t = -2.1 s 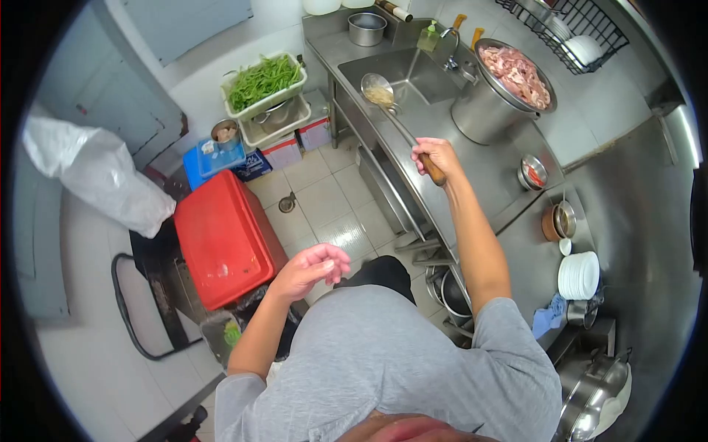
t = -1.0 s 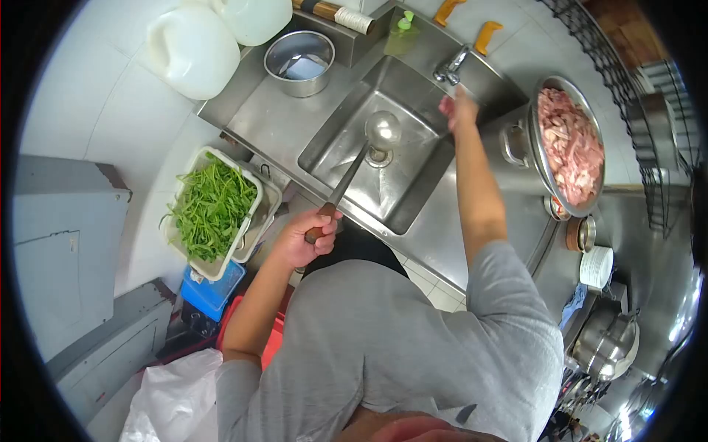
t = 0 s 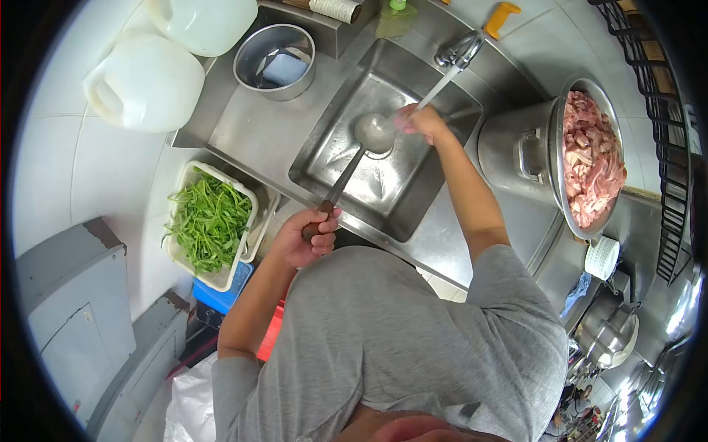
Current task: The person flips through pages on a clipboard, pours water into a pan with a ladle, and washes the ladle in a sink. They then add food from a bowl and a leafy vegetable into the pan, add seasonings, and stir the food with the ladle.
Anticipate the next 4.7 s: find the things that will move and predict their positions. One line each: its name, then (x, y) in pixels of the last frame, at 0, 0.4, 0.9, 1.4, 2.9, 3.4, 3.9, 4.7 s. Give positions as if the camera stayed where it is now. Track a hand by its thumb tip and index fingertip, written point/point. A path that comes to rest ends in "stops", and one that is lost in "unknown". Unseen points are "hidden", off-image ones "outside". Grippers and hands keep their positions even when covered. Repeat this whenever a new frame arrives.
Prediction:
long steel ladle with wooden handle: (350, 171) (346, 179) (353, 177) (371, 173) (356, 171) (365, 176) (358, 168) (345, 179)
left hand: (322, 214)/(338, 213) (319, 222)/(333, 222) (329, 256)/(328, 242) (322, 258)/(319, 232) (321, 243)/(332, 237) (325, 248)/(337, 242) (326, 238)/(336, 230) (306, 243)/(322, 239)
right hand: (404, 115)/(399, 114) (403, 114)/(401, 110) (407, 99)/(401, 101) (390, 110)/(389, 109) (407, 105)/(407, 104) (390, 116)/(389, 117) (386, 119)/(383, 116) (409, 102)/(400, 99)

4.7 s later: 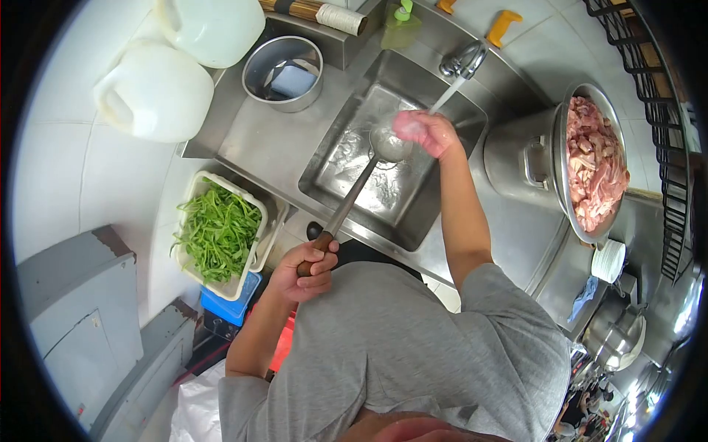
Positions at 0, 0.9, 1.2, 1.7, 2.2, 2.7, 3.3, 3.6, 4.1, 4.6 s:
long steel ladle with wooden handle: (356, 190) (372, 181) (347, 182) (335, 190) (338, 204) (390, 305) (469, 404) (478, 426) (506, 439) outside
left hand: (318, 253)/(334, 249) (311, 282)/(305, 258) (302, 291)/(298, 266) (279, 292)/(292, 279) (271, 311)/(286, 298) (279, 364)/(293, 352) (405, 426)/(413, 418) (449, 441)/(452, 435) (500, 435)/(501, 432) outside
right hand: (416, 113)/(407, 110) (465, 69)/(459, 75) (465, 71)/(460, 75) (467, 67)/(458, 77) (455, 105)/(447, 116) (475, 277)/(471, 280) (490, 399)/(486, 396) (480, 425)/(477, 423) (442, 432)/(439, 431) outside

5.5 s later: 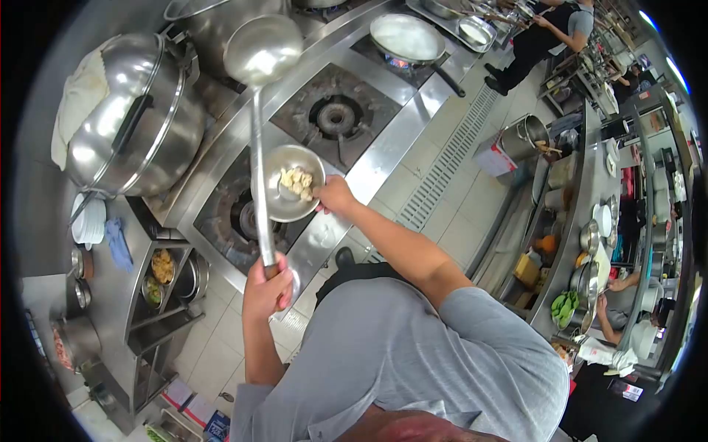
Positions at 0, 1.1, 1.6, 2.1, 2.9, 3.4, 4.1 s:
long steel ladle with wooden handle: (258, 160) (335, 81) (340, 84) (295, 150) (229, 417) (185, 339) (568, 207)
small steel bowl: (290, 182) (420, 22) (428, 5) (421, 57) (117, 276) (92, 273) (92, 273)
left hand: (291, 269)/(281, 268) (420, 178)/(405, 185) (425, 181)/(409, 189) (366, 269)/(353, 267) (290, 429)/(292, 432) (247, 412)/(244, 410) (516, 272)/(506, 264)
right hand: (313, 190)/(316, 191) (439, 25)/(439, 25) (449, 11)/(449, 13) (450, 69)/(449, 73) (121, 285)/(125, 284) (277, 286)/(282, 290) (530, 352)/(528, 359)

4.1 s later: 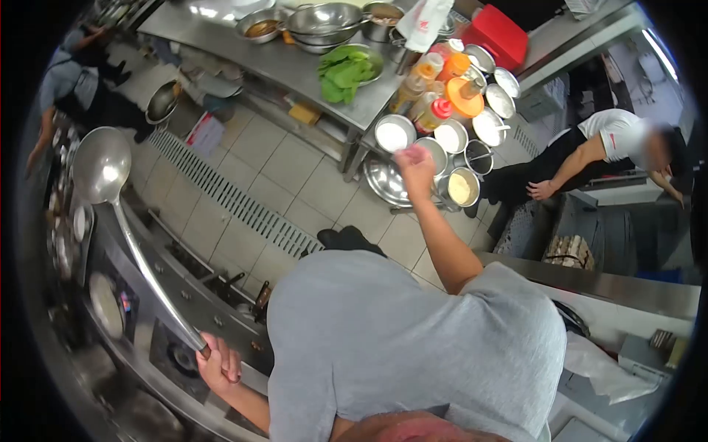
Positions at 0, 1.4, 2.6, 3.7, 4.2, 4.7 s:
long steel ladle with wooden handle: (138, 260) (118, 316) (103, 320) (111, 335) (95, 307) (124, 184)
red-capped squeeze bottle: (434, 114) (163, 172) (85, 238) (128, 182) (231, 122) (451, 106)
left hand: (213, 352)/(213, 350) (166, 334)/(166, 340) (127, 319)/(130, 327) (140, 346)/(143, 355) (122, 336)/(125, 338) (131, 263)/(134, 251)
right hand: (393, 154)/(408, 149) (172, 180)/(163, 160) (87, 246)/(79, 240) (130, 192)/(123, 174) (218, 136)/(236, 103) (428, 100)/(460, 98)

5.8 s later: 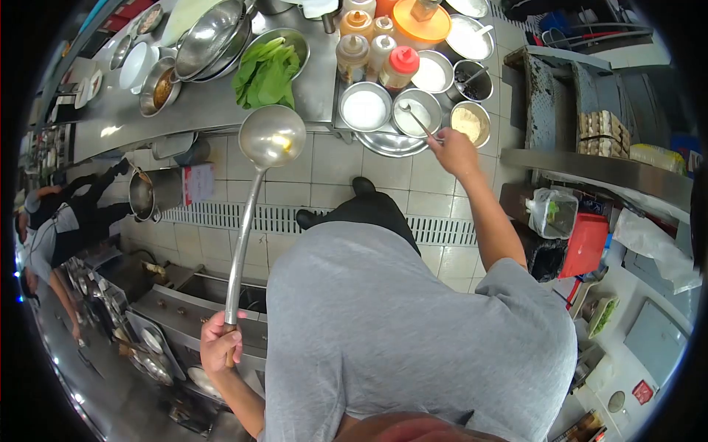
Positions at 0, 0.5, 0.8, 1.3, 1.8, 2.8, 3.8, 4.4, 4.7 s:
long steel ladle with wooden handle: (244, 230) (259, 229) (264, 229) (264, 227) (265, 220) (290, 211) (297, 207) (298, 201) (300, 200)
long metal seasoning spoon: (421, 124) (431, 115) (385, 114) (380, 121) (385, 117) (415, 114) (436, 128) (428, 128) (429, 126)
left hand: (239, 334)/(242, 315) (247, 332)/(251, 311) (253, 332)/(256, 312) (253, 330)/(255, 311) (245, 321)/(250, 303) (249, 303)/(257, 289) (258, 303)/(265, 288) stops
right hand: (431, 137)/(441, 134) (459, 136)/(457, 136) (410, 122)/(411, 125) (403, 126)/(404, 129) (408, 126)/(410, 128) (449, 132)/(446, 136) (457, 125)/(459, 128) (452, 132)/(451, 135) (457, 134)/(456, 137)

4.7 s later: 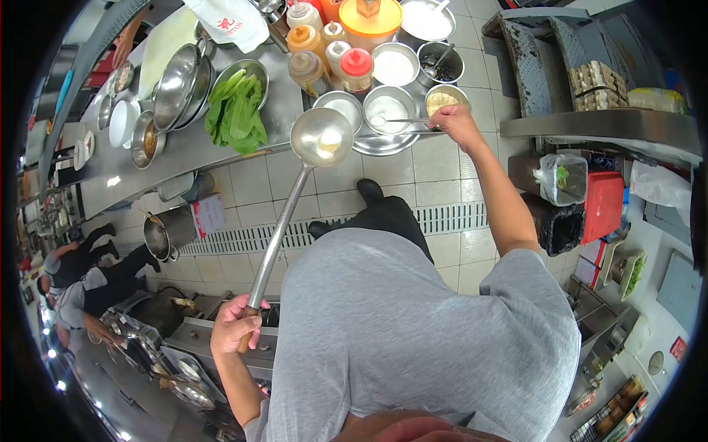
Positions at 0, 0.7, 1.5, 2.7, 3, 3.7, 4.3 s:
long steel ladle with wooden handle: (282, 224) (315, 218) (316, 211) (248, 272) (213, 355) (221, 405) (226, 402)
long metal seasoning spoon: (403, 120) (471, 115) (463, 125) (376, 151) hidden hidden hidden
left hand: (258, 322)/(264, 307) (272, 314)/(280, 300) (273, 309)/(281, 295) (265, 364)/(271, 348) (262, 384)/(262, 373) (266, 402)/(267, 394) (282, 400)/(282, 394)
right hand: (433, 122)/(432, 125) (498, 129)/(498, 134) (487, 137)/(486, 141) (392, 159)/(394, 153) (243, 316)/(241, 309) (224, 398)/(224, 396) (220, 393)/(220, 391)

